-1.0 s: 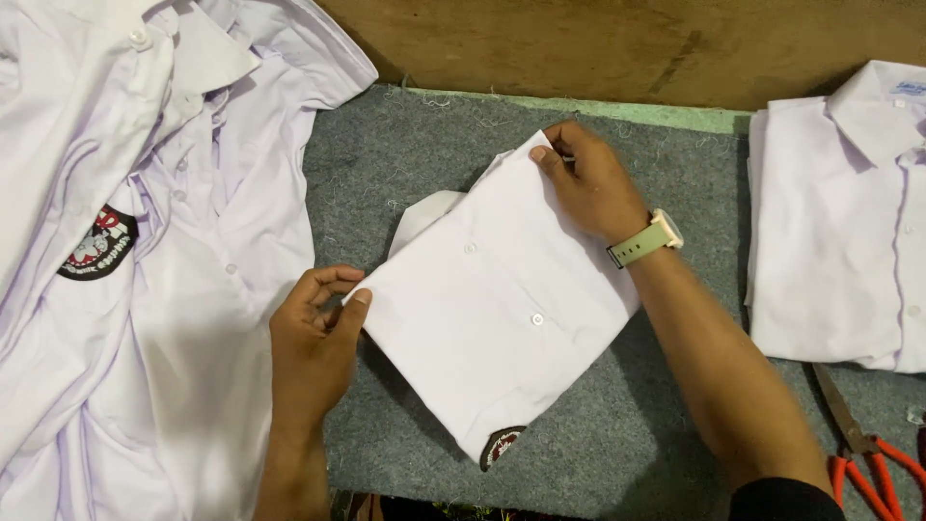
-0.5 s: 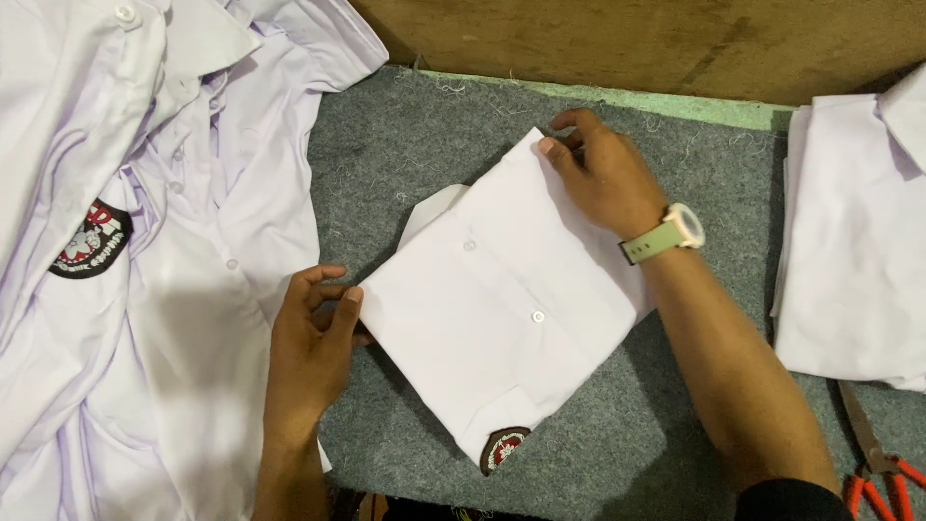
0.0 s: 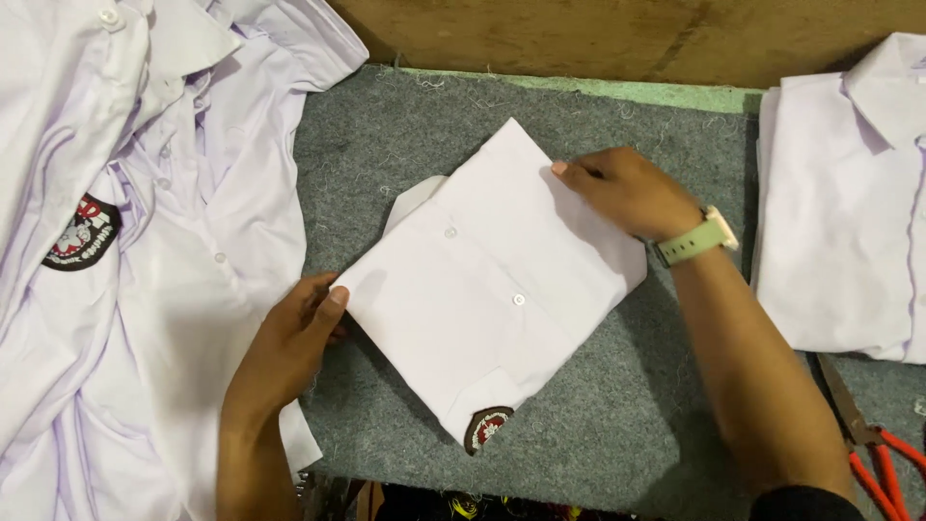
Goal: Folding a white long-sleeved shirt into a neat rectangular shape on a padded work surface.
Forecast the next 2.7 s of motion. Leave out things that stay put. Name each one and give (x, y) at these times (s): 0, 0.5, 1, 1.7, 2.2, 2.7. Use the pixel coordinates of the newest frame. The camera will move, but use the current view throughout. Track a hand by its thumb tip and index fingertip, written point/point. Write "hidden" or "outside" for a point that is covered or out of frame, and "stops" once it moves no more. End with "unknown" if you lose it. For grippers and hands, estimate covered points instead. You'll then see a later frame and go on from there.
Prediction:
folded white shirt with badge: (488, 284) (486, 282) (490, 278) (549, 243) (558, 239) (602, 192)
left hand: (344, 284)/(342, 283) (361, 299)/(350, 284) (356, 268)/(359, 273) (450, 146)/(453, 149) (462, 144)/(456, 125) (411, 216)/(448, 193)
right hand: (565, 166)/(575, 199) (522, 162)/(536, 170) (529, 177)/(537, 183) (686, 185)/(686, 182) (688, 177)/(706, 146) (750, 252)/(758, 226)

